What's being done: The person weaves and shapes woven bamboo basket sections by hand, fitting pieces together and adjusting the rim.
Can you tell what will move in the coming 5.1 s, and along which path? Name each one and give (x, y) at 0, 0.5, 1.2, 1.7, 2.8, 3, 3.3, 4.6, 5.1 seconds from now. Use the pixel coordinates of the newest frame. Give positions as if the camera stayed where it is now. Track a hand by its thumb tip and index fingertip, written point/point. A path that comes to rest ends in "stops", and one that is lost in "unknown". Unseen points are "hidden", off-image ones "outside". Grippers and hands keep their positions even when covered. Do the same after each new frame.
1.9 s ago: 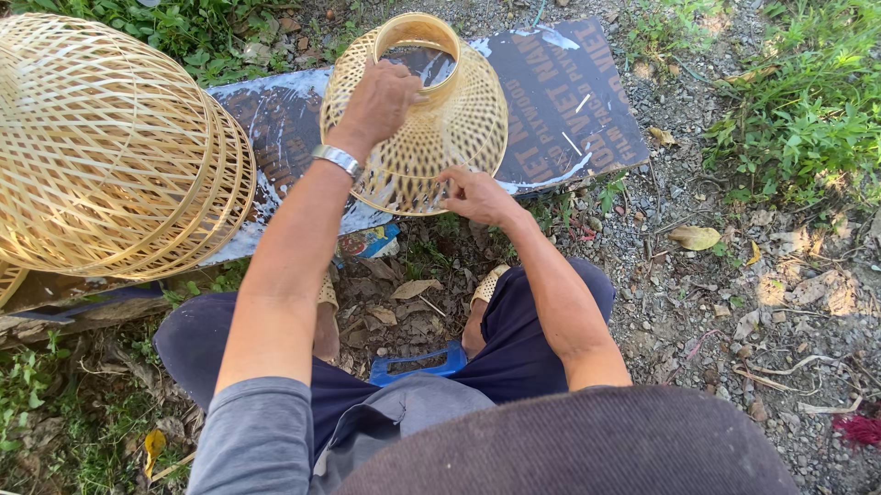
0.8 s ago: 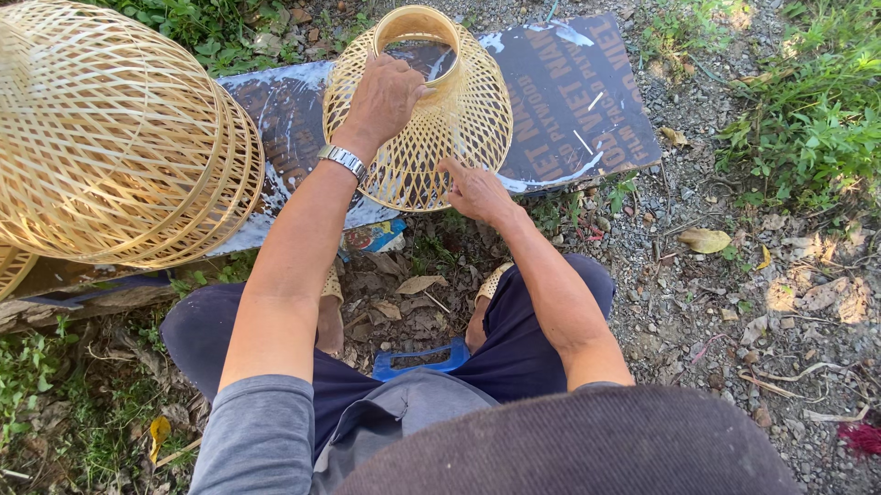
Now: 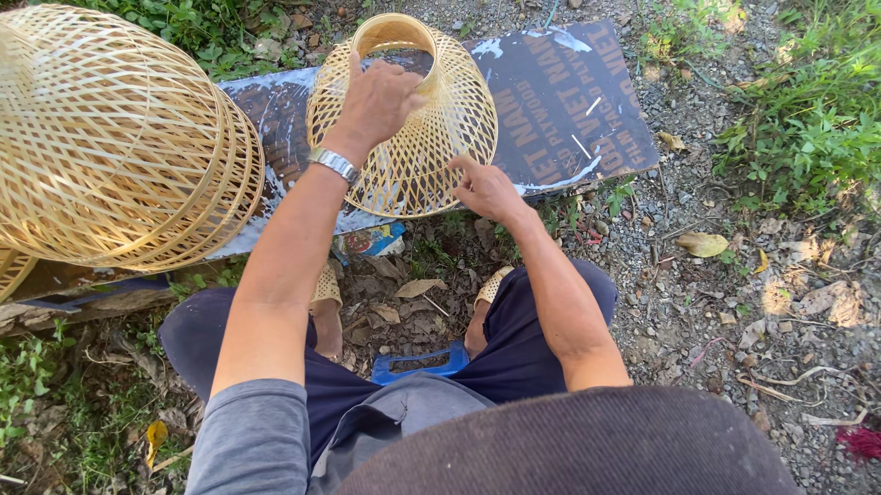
left hand: (422, 99)/(418, 83) (420, 90)/(418, 88) (397, 80)/(411, 87) (404, 86)/(406, 90) (408, 83)/(404, 86) (391, 81)/(394, 82) (412, 97)/(404, 69) (399, 93)/(397, 88) (403, 94)/(399, 88)
right hand: (456, 192)/(454, 167) (456, 191)/(441, 166) (443, 218)/(433, 188) (460, 189)/(451, 166) (453, 193)/(438, 169) (442, 209)/(431, 179) (459, 178)/(458, 158) (436, 221)/(427, 191) (433, 207)/(419, 178)

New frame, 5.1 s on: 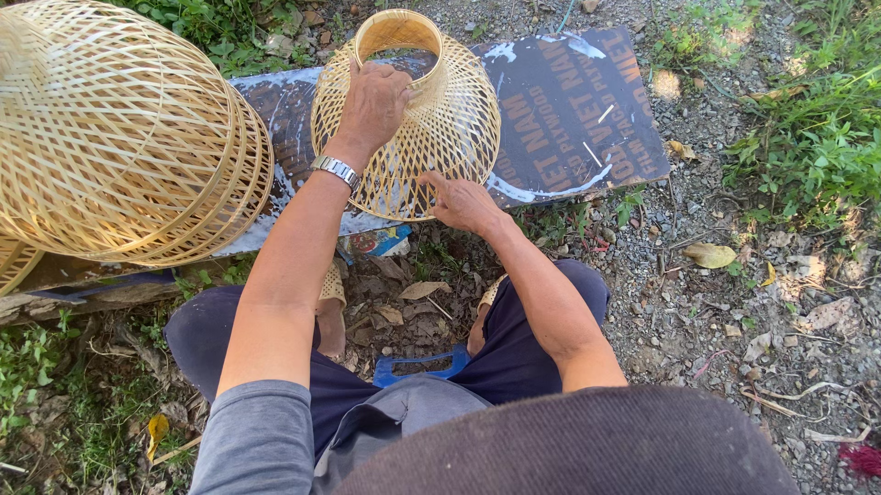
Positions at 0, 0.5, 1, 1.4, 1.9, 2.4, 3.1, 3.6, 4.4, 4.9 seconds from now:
woven bamboo basket with narrow neck: (406, 121) (406, 120) (400, 123) (388, 125) (403, 122) (408, 121) (407, 127) (400, 116) (389, 119) (393, 74)
left hand: (411, 94)/(408, 88) (412, 94)/(407, 90) (402, 88)/(399, 90) (388, 82)/(397, 83) (409, 94)/(409, 91) (416, 95)/(418, 90) (402, 87)/(398, 102) (407, 91)/(399, 98) (394, 100)/(387, 88) (345, 7)/(331, 5)
right hand: (439, 207)/(425, 178) (437, 206)/(431, 177) (428, 222)/(418, 180) (454, 188)/(454, 172) (441, 200)/(434, 175) (415, 213)/(395, 177) (410, 243)/(389, 205) (453, 193)/(446, 169) (487, 165)/(497, 151) (521, 165)/(532, 153)

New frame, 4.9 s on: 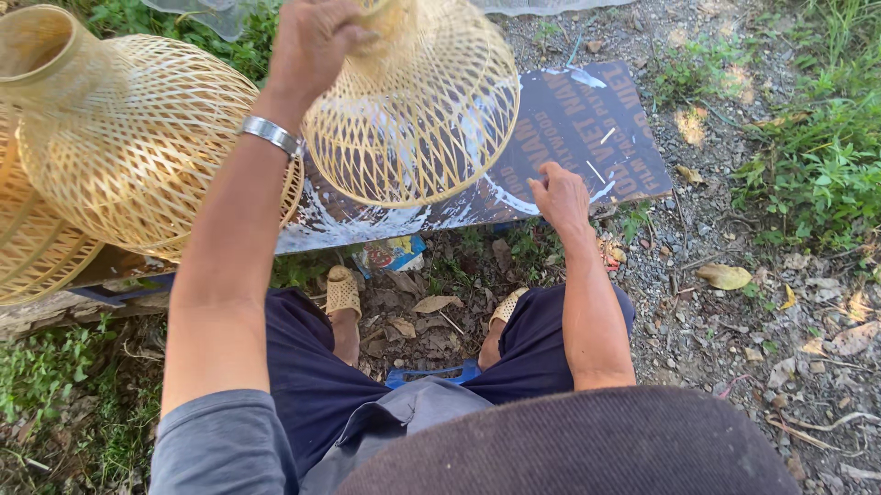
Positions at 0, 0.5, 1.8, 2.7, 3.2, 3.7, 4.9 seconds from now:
woven bamboo basket with narrow neck: (410, 96) (371, 64) (389, 99) (447, 160) (448, 159) (414, 171) hidden
left hand: (368, 36)/(356, 34) (290, 8)/outside (352, 25)/(335, 15) (445, 133)/(443, 129) (433, 199)/(430, 162) (374, 271)/(377, 241) (377, 263)/(368, 244)
right hand: (530, 183)/(541, 172) (558, 135)/(577, 100) (532, 164)/(544, 171) (528, 172)/(531, 164) (529, 180)/(536, 170) (455, 167)/(459, 132) unknown

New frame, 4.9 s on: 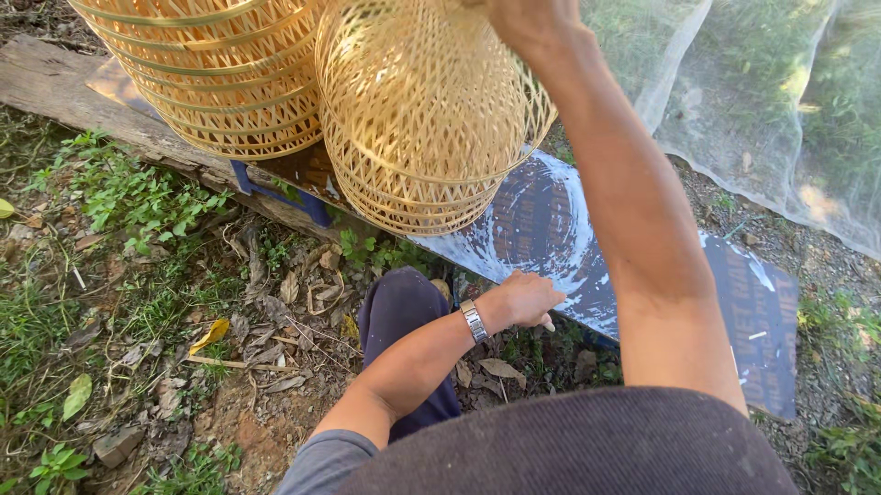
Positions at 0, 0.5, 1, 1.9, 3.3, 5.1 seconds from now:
left hand: (550, 326)/(549, 304) (550, 322)/(550, 298) (549, 321)/(550, 297) (460, 86)/(437, 13) (460, 336)/(434, 300) outside

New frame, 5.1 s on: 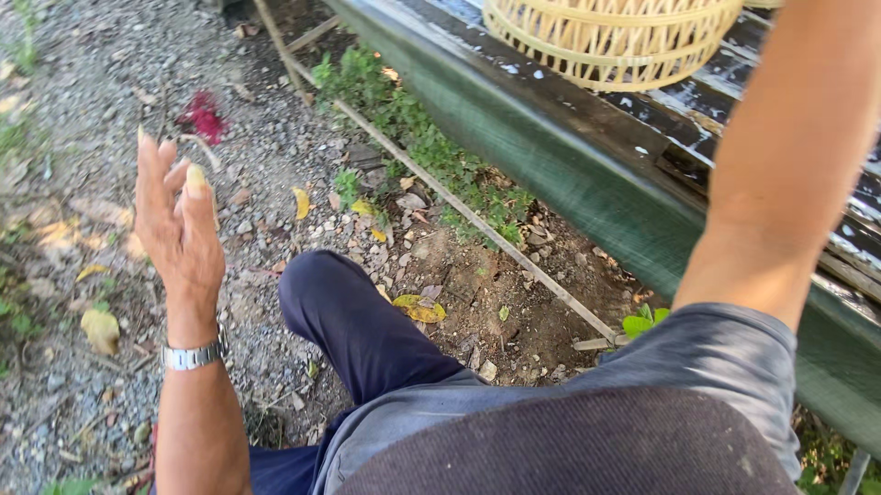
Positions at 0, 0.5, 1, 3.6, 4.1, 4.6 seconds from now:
stack of woven bamboo baskets: (613, 30) (613, 30) outside hidden outside outside
left hand: (193, 177)/(144, 142) outside outside unknown

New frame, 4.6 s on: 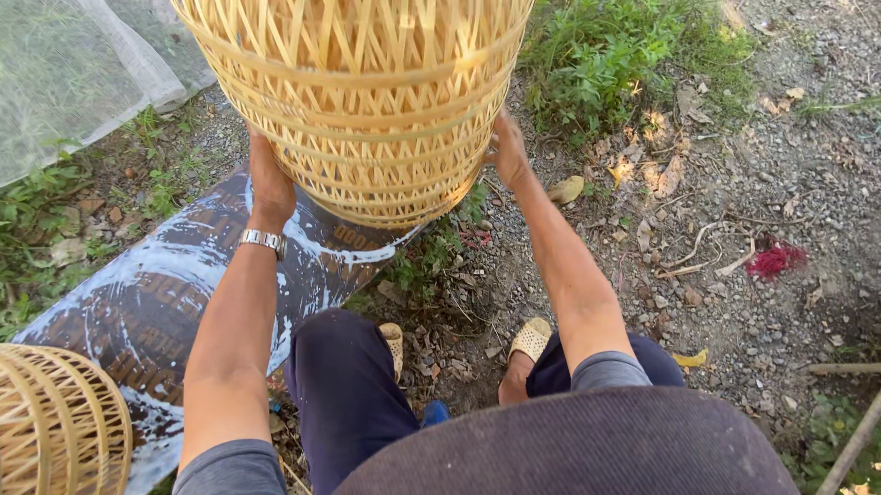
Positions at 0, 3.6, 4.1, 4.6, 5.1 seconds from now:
stack of woven bamboo baskets: (369, 96) (279, 193) stops
woven bamboo basket with narrow neck: hidden hidden hidden (80, 283) (132, 321)
left hand: (253, 128)/(266, 100) (282, 353)/(255, 312) (172, 339)/(135, 317) outside (35, 397)/(3, 390)

